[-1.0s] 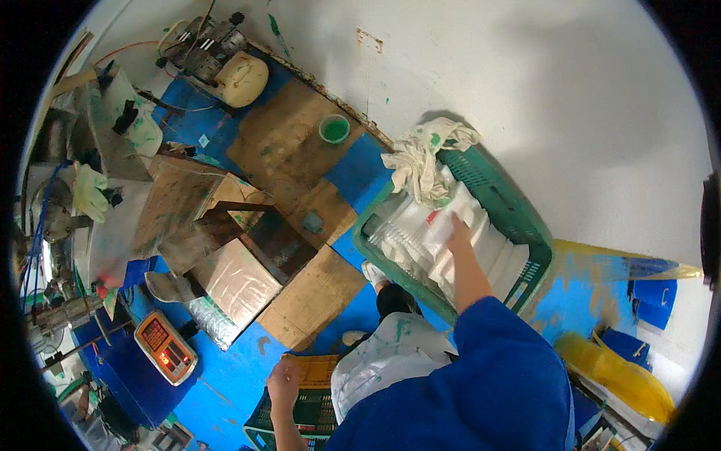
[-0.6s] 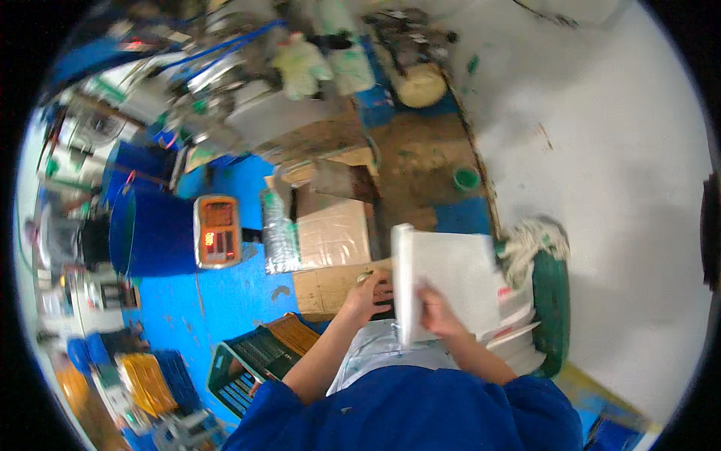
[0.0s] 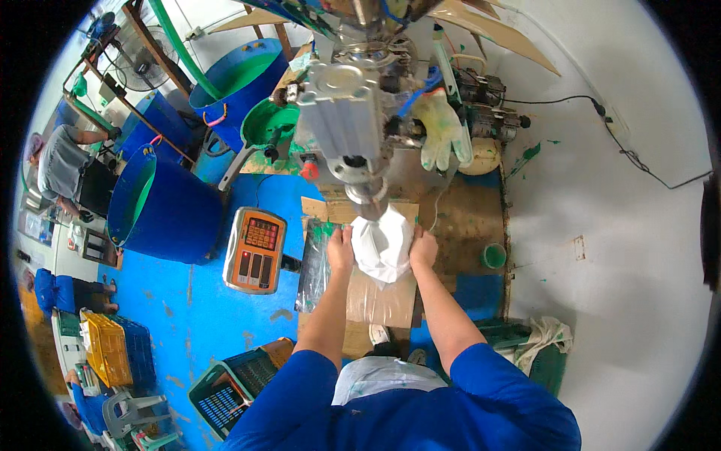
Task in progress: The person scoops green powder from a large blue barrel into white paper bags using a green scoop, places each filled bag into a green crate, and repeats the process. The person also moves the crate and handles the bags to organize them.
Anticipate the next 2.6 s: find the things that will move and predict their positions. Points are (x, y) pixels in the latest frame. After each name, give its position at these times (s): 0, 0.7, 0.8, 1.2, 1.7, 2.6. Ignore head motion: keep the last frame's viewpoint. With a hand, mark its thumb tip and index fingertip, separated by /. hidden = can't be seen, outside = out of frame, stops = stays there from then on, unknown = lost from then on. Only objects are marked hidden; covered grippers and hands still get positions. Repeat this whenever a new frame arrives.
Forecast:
left hand: (349, 225)/(347, 234) (388, 258)/(395, 245) (380, 281)/(384, 273) (344, 384)/(340, 376) (364, 434)/(360, 432) (327, 432)/(327, 432)
right hand: (417, 223)/(417, 236) (417, 220)/(409, 224) (420, 219)/(409, 225) (437, 221)/(422, 229) (429, 287)/(427, 295) (417, 345)/(420, 343)

